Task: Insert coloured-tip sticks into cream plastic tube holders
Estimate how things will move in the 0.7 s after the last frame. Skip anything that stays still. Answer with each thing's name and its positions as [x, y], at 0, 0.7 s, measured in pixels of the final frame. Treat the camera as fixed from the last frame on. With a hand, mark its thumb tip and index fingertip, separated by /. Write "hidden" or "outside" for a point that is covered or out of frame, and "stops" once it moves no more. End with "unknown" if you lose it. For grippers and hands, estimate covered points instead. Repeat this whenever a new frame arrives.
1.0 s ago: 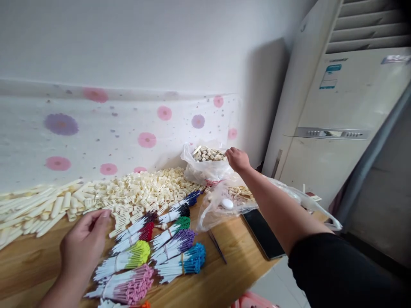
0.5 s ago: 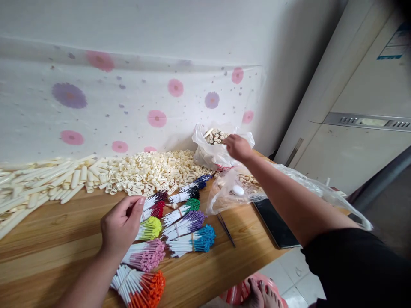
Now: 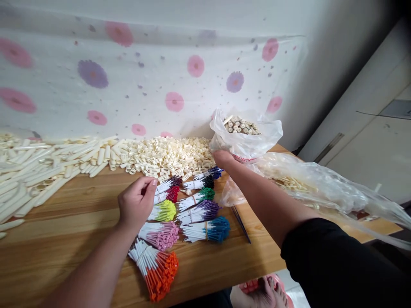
left hand: [155, 181]/[156, 182] [174, 189]/[176, 188]
right hand: [211, 161]/[211, 156] [172, 188]/[171, 188]

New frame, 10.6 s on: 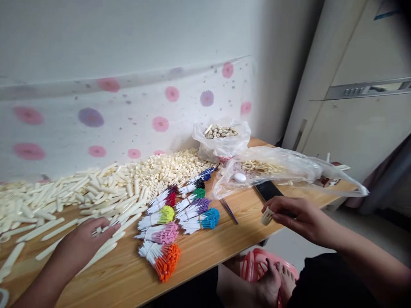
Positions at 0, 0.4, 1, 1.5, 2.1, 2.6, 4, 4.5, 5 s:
cream tube filled with sticks: [108, 227] [203, 133] [206, 130] stops
cream plastic tube holder: hidden hidden hidden hidden hidden hidden [177, 204] [178, 202] [189, 208]
short slotted cream cap: [267, 216] [289, 225] [257, 212] [176, 200] [183, 196] [221, 197] [185, 198] [184, 197] [197, 205]
left hand: [117, 222]/[110, 233] [201, 140]/[194, 148] [197, 178]/[195, 170] [173, 201]/[180, 199] [156, 210]/[157, 207] [126, 222]/[128, 217] [179, 207]/[176, 215] [177, 207]/[178, 208] [183, 212]/[188, 203]
right hand: [270, 216]/[268, 220] [293, 223]/[290, 230] [264, 213]/[263, 215] [176, 202]/[177, 199] [181, 192]/[186, 193] [220, 197]/[223, 194] [180, 185]/[184, 188] [181, 189]/[183, 192] [194, 171]/[188, 178]

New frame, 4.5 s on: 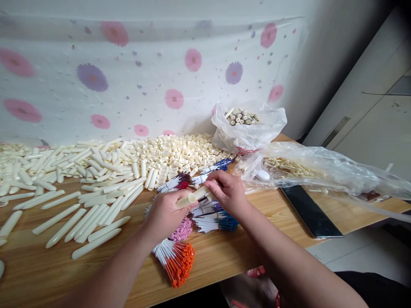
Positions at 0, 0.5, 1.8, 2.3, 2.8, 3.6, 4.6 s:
cream plastic tube holder: [198, 195] [209, 203] [187, 194] [190, 201] [195, 211] hidden hidden
cream plastic tube holder: [186, 200] [194, 204] [202, 194] [202, 211] [212, 217] [202, 201] [210, 205]
short slotted cream cap: [205, 191] [218, 201] hidden hidden hidden hidden hidden
left hand: [196, 201]/[196, 201] [202, 207]/[207, 196] [202, 198]/[199, 207] [212, 213]/[203, 223] [218, 223]/[216, 228] [200, 203]/[200, 204] [195, 204]/[203, 198]
right hand: [206, 182]/[206, 185] [226, 161]/[214, 169] [209, 199]/[210, 184] [214, 212]/[221, 206] [215, 202]/[211, 190] [213, 192]/[214, 195] [198, 186]/[200, 180]

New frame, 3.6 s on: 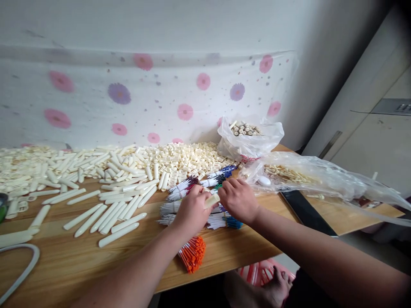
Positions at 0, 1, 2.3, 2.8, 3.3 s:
cream plastic tube holder: [211, 200] [218, 203] [239, 222] [244, 231] [274, 265]
left hand: [210, 201]/[210, 203] [205, 202]/[213, 197] [237, 224]/[231, 219] [248, 235]/[243, 233] [268, 262]/[266, 266]
right hand: [221, 192]/[221, 195] [210, 184]/[211, 180] [259, 200]/[233, 182] [269, 209]/[246, 201] [334, 224]/[324, 224]

